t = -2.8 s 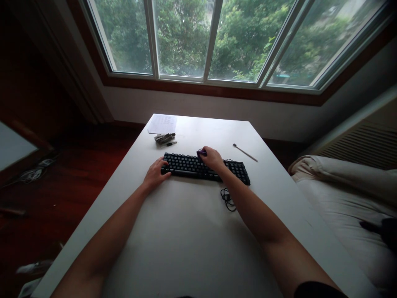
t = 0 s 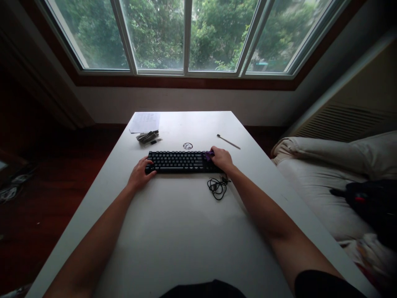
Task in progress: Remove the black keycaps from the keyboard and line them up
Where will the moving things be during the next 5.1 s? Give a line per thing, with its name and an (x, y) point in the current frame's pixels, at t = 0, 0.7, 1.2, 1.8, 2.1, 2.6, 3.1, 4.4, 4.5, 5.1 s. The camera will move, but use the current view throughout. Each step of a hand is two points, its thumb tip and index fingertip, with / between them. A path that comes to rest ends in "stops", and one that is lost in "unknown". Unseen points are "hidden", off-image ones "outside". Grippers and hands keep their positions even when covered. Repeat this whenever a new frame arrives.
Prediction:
purple cleaning brush: (209, 155) (216, 153) (211, 153) (208, 156) (218, 155) (226, 152) (235, 153) (234, 155) stops
right hand: (211, 154)/(212, 153) (217, 151)/(219, 152) (214, 154)/(213, 152) (209, 155)/(209, 154) (218, 156)/(220, 154) (224, 153)/(226, 153) (234, 151)/(236, 152) (229, 153)/(232, 155) (225, 156)/(228, 157) (228, 156)/(231, 158)

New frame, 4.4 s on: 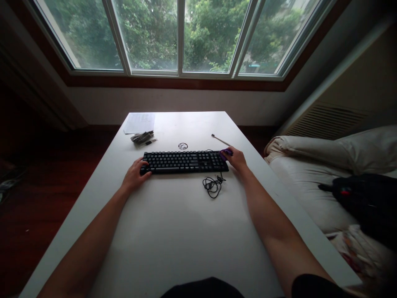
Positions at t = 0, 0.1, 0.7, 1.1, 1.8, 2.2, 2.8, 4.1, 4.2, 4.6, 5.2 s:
purple cleaning brush: (226, 153) (223, 154) (224, 155) (222, 155) (219, 155) (216, 155) hidden (220, 155) (218, 157) (221, 158) (221, 158)
right hand: (221, 152)/(224, 154) (217, 154)/(220, 156) (220, 155)/(223, 156) (220, 153)/(225, 155) (218, 152)/(221, 153) (213, 154)/(217, 153) unknown

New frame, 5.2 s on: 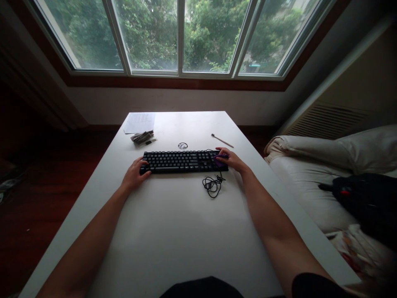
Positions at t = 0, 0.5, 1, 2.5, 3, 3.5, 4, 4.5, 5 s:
purple cleaning brush: (221, 158) (225, 154) (226, 152) (221, 158) (220, 159) (228, 162) (197, 154) (187, 164) (186, 154)
right hand: (218, 158)/(221, 157) (223, 153)/(227, 153) (224, 150)/(227, 151) (216, 160)/(219, 158) (215, 162)/(219, 161) (223, 162)/(227, 161) (195, 155)/(194, 152) (190, 165)/(185, 165) (189, 156)/(185, 155)

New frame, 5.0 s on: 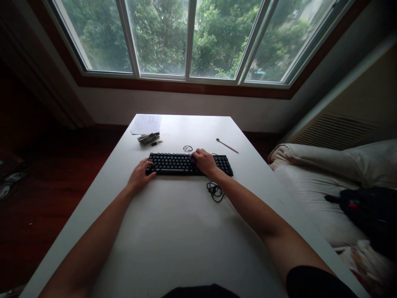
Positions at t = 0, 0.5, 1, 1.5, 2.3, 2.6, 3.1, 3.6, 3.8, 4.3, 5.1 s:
purple cleaning brush: (194, 157) (175, 175) (179, 165) (180, 157) (174, 157) (155, 171) (156, 161) (156, 159) (152, 169) (148, 162) (145, 170)
left hand: (155, 173)/(154, 166) (154, 173)/(154, 166) (154, 173)/(153, 166) (154, 173)/(154, 166) (153, 173)/(153, 166) (152, 173)/(152, 165) (153, 174)/(151, 158) (149, 174)/(146, 155) (148, 174)/(146, 156) (146, 175)/(144, 156) (147, 174)/(148, 164)
right hand: (197, 159)/(192, 158) (179, 174)/(173, 173) (181, 165)/(178, 166) (182, 157)/(178, 157) (176, 157)/(173, 156) (157, 171)/(154, 170) (161, 163)/(158, 163) (159, 161)/(155, 160) (154, 169)/(150, 168) (152, 163)/(146, 163) (149, 169)/(142, 169)

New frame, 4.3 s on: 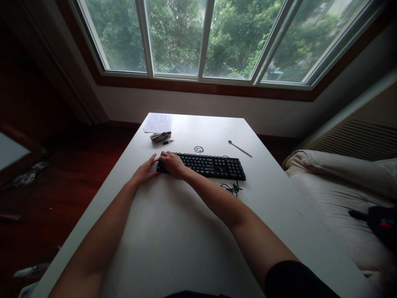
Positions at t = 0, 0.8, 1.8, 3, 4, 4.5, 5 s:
purple cleaning brush: (161, 160) (159, 168) (166, 150) (209, 155) (187, 152) (164, 158) (181, 156)
left hand: (159, 172)/(157, 154) (159, 172)/(161, 163) stops
right hand: (165, 162)/(159, 161) (162, 167)/(155, 167) (169, 151)/(163, 150) (215, 155)/(206, 156) (190, 153)/(185, 151) (168, 156)/(165, 156) (185, 156)/(180, 155)

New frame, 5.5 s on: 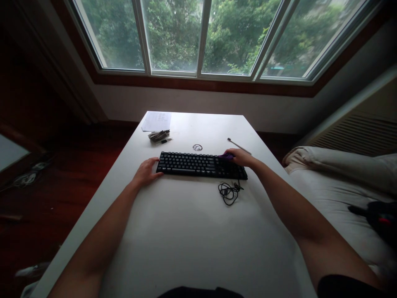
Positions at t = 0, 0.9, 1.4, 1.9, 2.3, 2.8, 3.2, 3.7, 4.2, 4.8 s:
purple cleaning brush: (226, 157) (172, 156) (171, 156) (205, 158) (228, 156) (177, 158) (170, 158) (206, 161) (225, 159) (163, 161)
right hand: (229, 159)/(224, 158) (175, 158)/(170, 155) (175, 158)/(170, 156) (208, 159)/(201, 157) (227, 160)/(226, 158) (177, 162)/(173, 159) (171, 160)/(168, 158) (206, 162)/(203, 160) (225, 160)/(222, 158) (164, 162)/(162, 161)

